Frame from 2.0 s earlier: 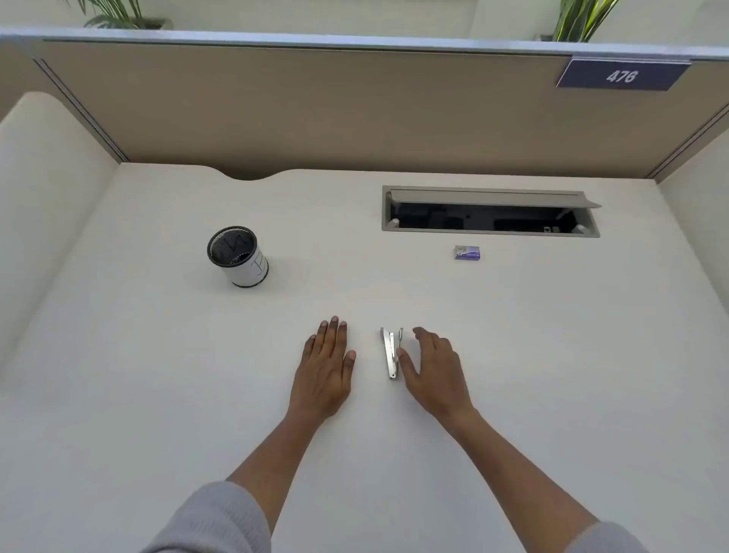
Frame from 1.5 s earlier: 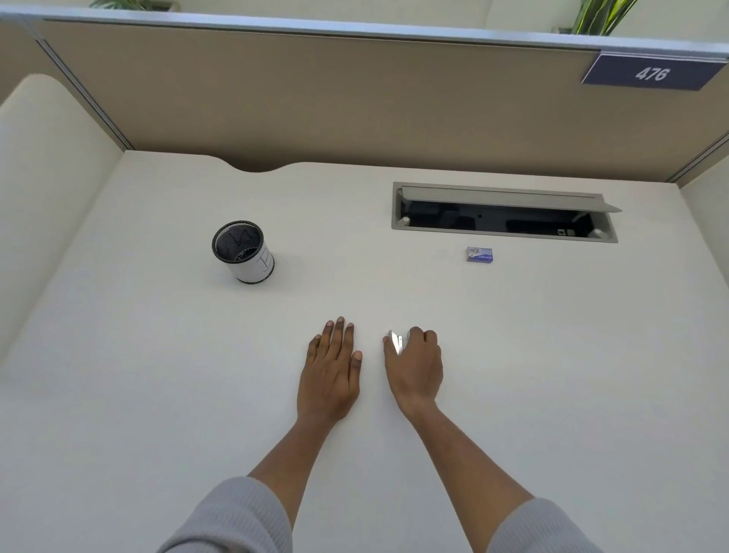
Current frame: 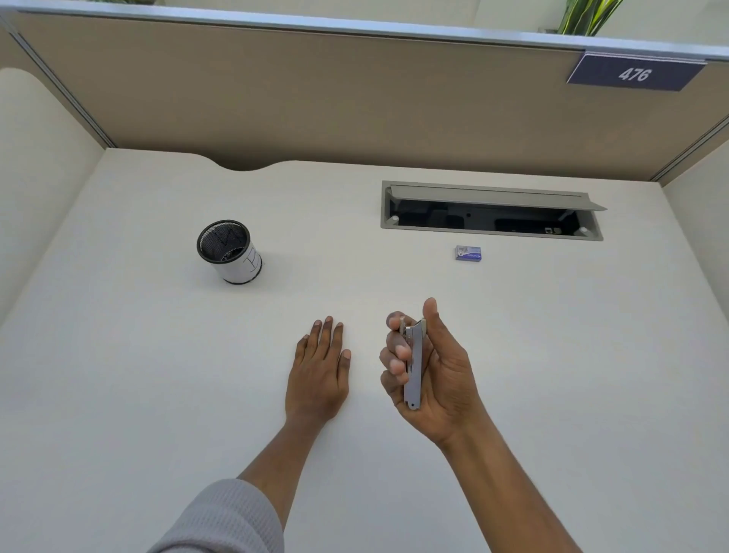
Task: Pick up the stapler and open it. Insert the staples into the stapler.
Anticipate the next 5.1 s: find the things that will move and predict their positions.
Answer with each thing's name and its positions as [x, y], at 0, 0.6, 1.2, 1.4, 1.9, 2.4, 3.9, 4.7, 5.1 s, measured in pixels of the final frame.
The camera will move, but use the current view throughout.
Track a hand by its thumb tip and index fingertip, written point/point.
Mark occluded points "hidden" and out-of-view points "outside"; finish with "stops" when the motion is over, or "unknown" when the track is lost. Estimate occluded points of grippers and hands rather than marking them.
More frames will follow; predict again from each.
small silver metal stapler: [413, 364] [418, 370] [442, 385] [439, 399] [423, 408] [424, 420] [427, 400] [405, 388] [402, 402]
left hand: [342, 352]/[337, 325] [342, 351]/[337, 324] [442, 366]/[445, 351] [436, 381]/[438, 370] [421, 391]/[423, 376] [421, 398]/[425, 391] [376, 350]/[384, 327] [357, 357]/[373, 332] [367, 353]/[391, 331]
right hand: [425, 300]/[387, 328] [433, 304]/[387, 328] [470, 310]/[394, 319] [471, 325]/[400, 326] [427, 408]/[420, 342] [425, 412]/[429, 370] [475, 393]/[488, 368] [441, 433]/[451, 416] [408, 363]/[392, 346]

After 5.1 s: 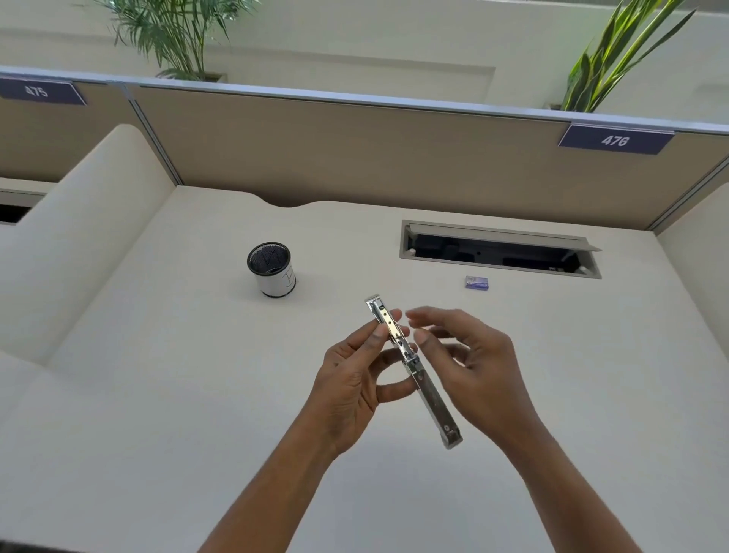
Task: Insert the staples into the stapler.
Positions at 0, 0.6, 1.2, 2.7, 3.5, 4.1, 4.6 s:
small silver metal stapler: [413, 366] [407, 377] [412, 376] [421, 396] [422, 397] [427, 392] [425, 391]
left hand: [388, 327]/[406, 314] [388, 332]/[408, 322] [393, 328]/[410, 319] [404, 346]/[425, 339] [406, 348]/[428, 341] [412, 345]/[432, 337] [412, 346]/[431, 335]
right hand: [419, 334]/[407, 317] [407, 326]/[387, 317] [412, 338]/[407, 323] [431, 343]/[399, 324] [426, 336]/[398, 320] [424, 327]/[402, 315] [424, 328]/[402, 331]

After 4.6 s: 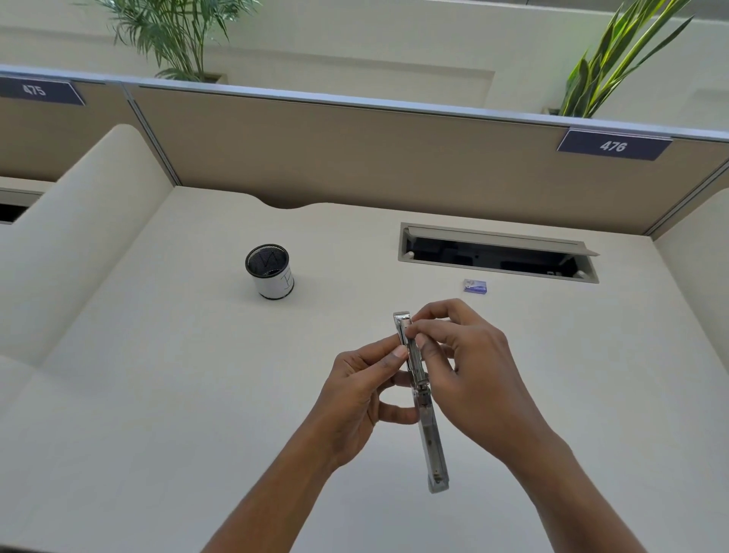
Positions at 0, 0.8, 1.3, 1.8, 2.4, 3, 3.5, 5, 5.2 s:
right hand: [423, 333]/[401, 336] [429, 331]/[411, 315] [436, 328]/[423, 305] [438, 327]/[423, 314] [424, 329]/[407, 323] [428, 332]/[408, 318] [442, 321]/[443, 283] [488, 312]/[439, 302] [484, 312]/[429, 311]

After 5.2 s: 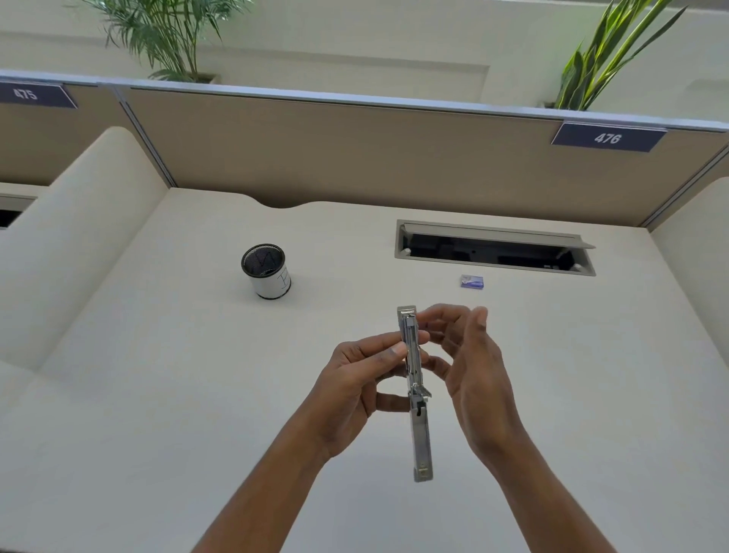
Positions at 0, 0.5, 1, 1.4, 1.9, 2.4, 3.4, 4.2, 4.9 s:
small silver metal stapler: [417, 393] [414, 394] [415, 391] [415, 389] [417, 388] [414, 388] [420, 396] [423, 401] [424, 410]
left hand: [404, 347]/[429, 340] [404, 346]/[426, 333] [402, 344]/[422, 324] [401, 343]/[419, 323] [405, 344]/[421, 322] [407, 346]/[421, 322] [408, 348]/[428, 336] [410, 351]/[428, 339] [415, 358]/[432, 350]
right hand: [477, 306]/[423, 307] [432, 329]/[416, 321] [423, 332]/[407, 312] [428, 334]/[417, 316] [423, 326]/[405, 318] [420, 336]/[403, 331] [414, 367]/[418, 335] [413, 353]/[417, 331] [418, 361]/[413, 365]

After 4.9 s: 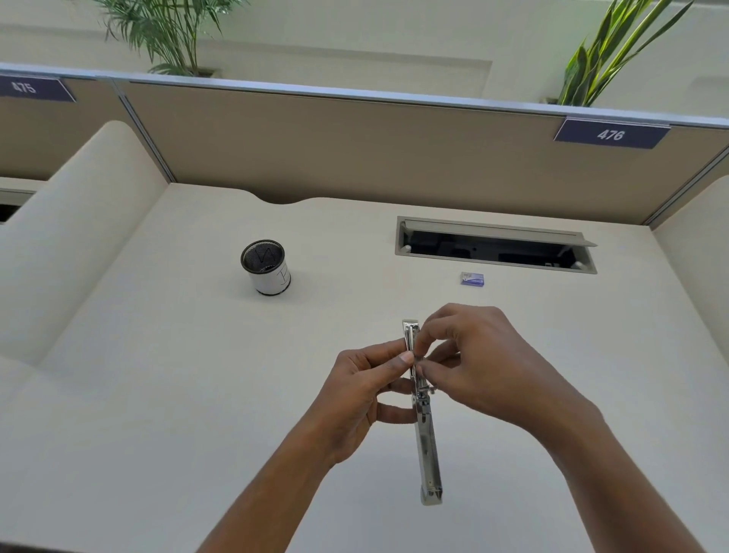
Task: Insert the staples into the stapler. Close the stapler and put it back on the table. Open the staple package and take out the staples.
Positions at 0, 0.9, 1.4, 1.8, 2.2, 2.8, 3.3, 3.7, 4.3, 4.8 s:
small silver metal stapler: [423, 407] [409, 399] [412, 360] [400, 363] [400, 369] [393, 378] [399, 391] stops
left hand: [414, 356]/[431, 348] [409, 346]/[426, 342] [429, 375]/[417, 347] [395, 365]/[398, 353] [392, 363]/[395, 357] [394, 375]/[391, 349] [353, 325]/[341, 312] [346, 325]/[337, 304] [348, 325]/[336, 308] [375, 292]/[369, 275]
right hand: [417, 359]/[412, 362] [425, 335]/[428, 335] [438, 328]/[440, 329] [433, 354]/[433, 350] [425, 366]/[421, 363] [408, 321]/[405, 312] [309, 235]/[307, 234] [272, 247]/[265, 245] [314, 254]/[310, 251] [450, 289]/[449, 290]

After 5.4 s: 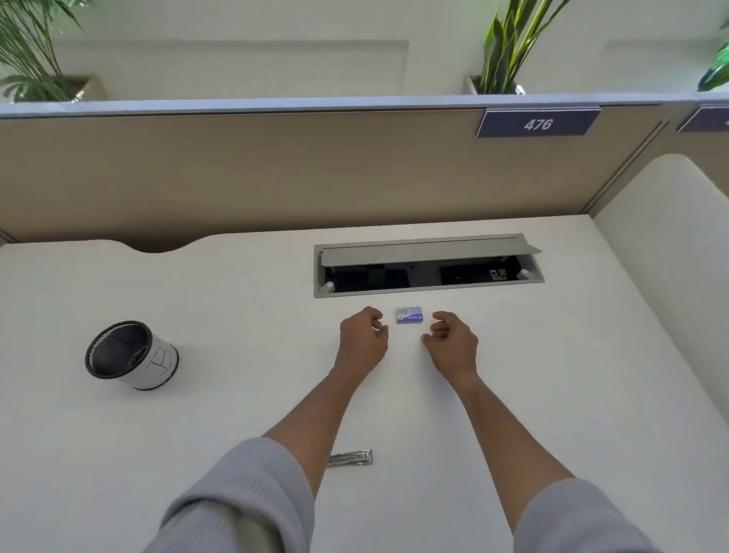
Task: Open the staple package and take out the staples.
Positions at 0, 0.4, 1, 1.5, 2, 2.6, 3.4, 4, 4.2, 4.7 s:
left hand: [382, 326]/[379, 319] [408, 308]/[392, 311] [398, 312]/[391, 312] stops
right hand: [427, 338]/[433, 320] [420, 325]/[420, 308] [430, 325]/[430, 312] [443, 320]/[430, 313] [434, 315]/[430, 324] [430, 312]/[433, 319] [432, 316]/[433, 314] [428, 316]/[431, 320] [424, 317]/[425, 322] [429, 312]/[436, 320]

